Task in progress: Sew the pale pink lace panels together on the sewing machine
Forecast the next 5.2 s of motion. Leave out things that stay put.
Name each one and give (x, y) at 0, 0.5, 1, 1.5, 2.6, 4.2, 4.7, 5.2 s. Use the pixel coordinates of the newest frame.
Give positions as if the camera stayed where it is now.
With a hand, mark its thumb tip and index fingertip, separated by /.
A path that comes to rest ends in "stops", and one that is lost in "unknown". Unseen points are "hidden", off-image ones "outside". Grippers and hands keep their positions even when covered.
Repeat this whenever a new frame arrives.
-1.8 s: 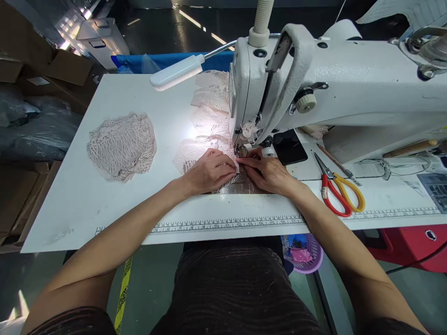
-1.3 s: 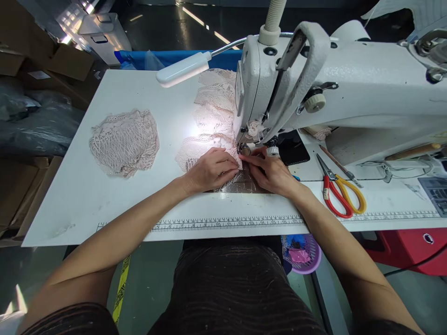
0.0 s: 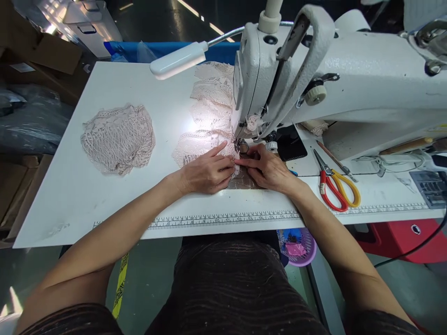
pale pink lace panel: (204, 151) (202, 150) (202, 146) (202, 143) (201, 140) (199, 150) (200, 150) (204, 146)
left hand: (230, 177)/(233, 177) (232, 179)/(233, 174) (233, 173)/(236, 165) (231, 169)/(232, 161) (231, 165)/(233, 150) (208, 133)/(219, 124) (203, 131)/(213, 123) (221, 109)/(221, 114)
right hand: (248, 167)/(235, 164) (246, 168)/(234, 162) (244, 165)/(235, 157) (246, 165)/(236, 157) (249, 159)/(251, 144) unknown

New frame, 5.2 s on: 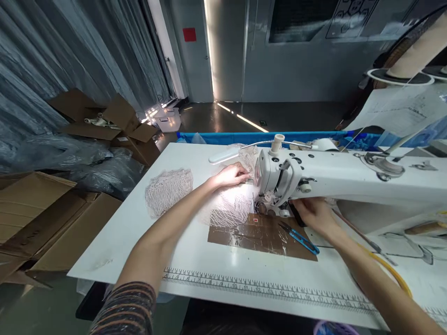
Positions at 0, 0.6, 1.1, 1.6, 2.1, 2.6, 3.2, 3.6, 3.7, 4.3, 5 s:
pale pink lace panel: (230, 201) (234, 193) (234, 190) (234, 190) (234, 190) (234, 190) (234, 190) (234, 190) (234, 190) (237, 178) (244, 186)
pale pink lace panel: (168, 192) (168, 192) (174, 193) (227, 240) (225, 237) (248, 292) (231, 250) (230, 254) (230, 254) (230, 226) (233, 222)
blue thread snips: (300, 238) (290, 231) (290, 233) (291, 234) (298, 234) (304, 242) stops
left hand: (246, 175)/(245, 177) (230, 206)/(229, 201) (172, 197)/(170, 202) (236, 249)/(232, 246) (227, 214)/(226, 215) (250, 259)/(242, 257) (251, 229)/(254, 227) (253, 235)/(251, 234) (249, 236)/(244, 236) (252, 213)/(253, 204) (236, 243)/(238, 244)

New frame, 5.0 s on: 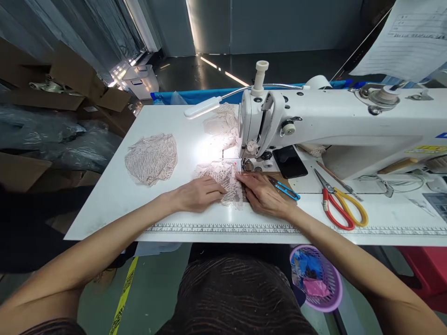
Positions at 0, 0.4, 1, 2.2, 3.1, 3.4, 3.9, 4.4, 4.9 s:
left hand: (222, 199)/(223, 199) (234, 207)/(234, 203) (233, 206)/(233, 204) (230, 197)/(234, 195) (237, 207)/(240, 186) (238, 193)/(238, 178) (238, 195)/(238, 179) (240, 186)/(240, 173) (238, 186)/(241, 173)
right hand: (248, 193)/(234, 177) (256, 183)/(241, 173) (250, 180)/(241, 172) (255, 185)/(239, 177) (251, 196)/(237, 193) (252, 195)/(237, 194) (250, 196)/(238, 193) (251, 192)/(238, 186) (251, 190)/(239, 184)

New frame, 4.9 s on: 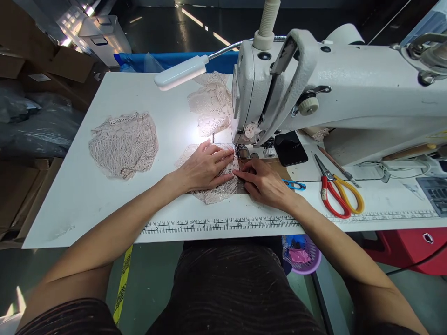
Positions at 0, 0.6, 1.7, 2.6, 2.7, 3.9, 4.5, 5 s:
pale pink lace panel: (210, 173) (210, 172) (208, 170) (208, 165) (209, 164) (208, 151) (209, 148) (209, 146)
left hand: (232, 177)/(234, 161) (232, 177)/(235, 161) (231, 175)/(233, 173) (234, 168)/(236, 158) (232, 158)/(232, 150) (228, 175)/(232, 169) (225, 180)/(231, 178) (229, 174)/(229, 175)
right hand: (246, 181)/(232, 174) (245, 181)/(231, 176) (245, 182)/(231, 175) (250, 170)/(237, 158) (253, 172)/(239, 160) (245, 183)/(232, 175) (248, 184)/(233, 180) (247, 180)/(234, 175)

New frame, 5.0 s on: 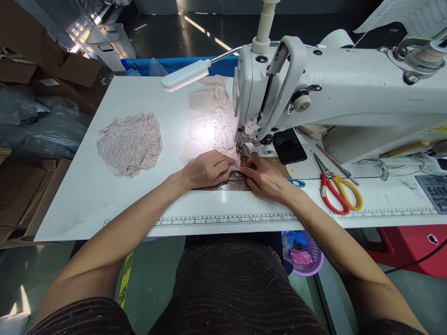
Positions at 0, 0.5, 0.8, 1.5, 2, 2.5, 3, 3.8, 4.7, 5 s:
blue thread snips: (295, 182) (295, 182) (295, 182) (295, 182) (295, 182) (277, 178) (241, 161) (239, 160) (292, 175) (292, 175)
left hand: (230, 171)/(230, 173) (234, 178)/(232, 177) (234, 177)/(233, 179) (235, 178)/(234, 179) (232, 175)/(235, 175) (235, 167)/(232, 156) (233, 164)/(230, 145) (236, 170)/(230, 142) (230, 175)/(231, 178) (231, 177)/(234, 179)
right hand: (247, 177)/(235, 173) (250, 184)/(236, 181) (250, 180)/(236, 177) (249, 173)/(236, 170) (273, 162)/(265, 158) (275, 174)/(272, 177) (240, 162)/(244, 161) (237, 162)/(242, 165) (248, 167)/(237, 165) (247, 170)/(236, 167)

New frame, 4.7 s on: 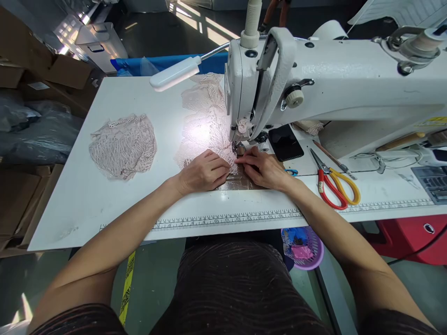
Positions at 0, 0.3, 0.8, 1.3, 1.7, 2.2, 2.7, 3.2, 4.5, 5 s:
pale pink lace panel: (205, 147) (206, 148) (205, 150) (203, 147) (204, 144) (204, 140) (204, 135) (203, 134) (209, 132) (209, 132)
pale pink lace panel: (123, 146) (123, 146) (123, 146) (123, 146) (123, 146) (123, 146) (123, 146) (123, 146) (126, 149) (198, 186)
left hand: (227, 174)/(229, 177) (228, 177)/(231, 178) (232, 183)/(232, 177) (231, 179)/(233, 170) (231, 177)/(232, 164) (230, 176)/(232, 157) (231, 175)/(233, 153) (231, 172)/(232, 152) (120, 150)/(122, 158) (193, 157)/(193, 156)
right hand: (245, 166)/(234, 163) (244, 169)/(233, 166) (243, 172)/(231, 169) (241, 168)/(232, 162) (240, 166)/(231, 159) (243, 167)/(235, 159) (252, 155)/(249, 159) (255, 166)/(254, 154) unknown

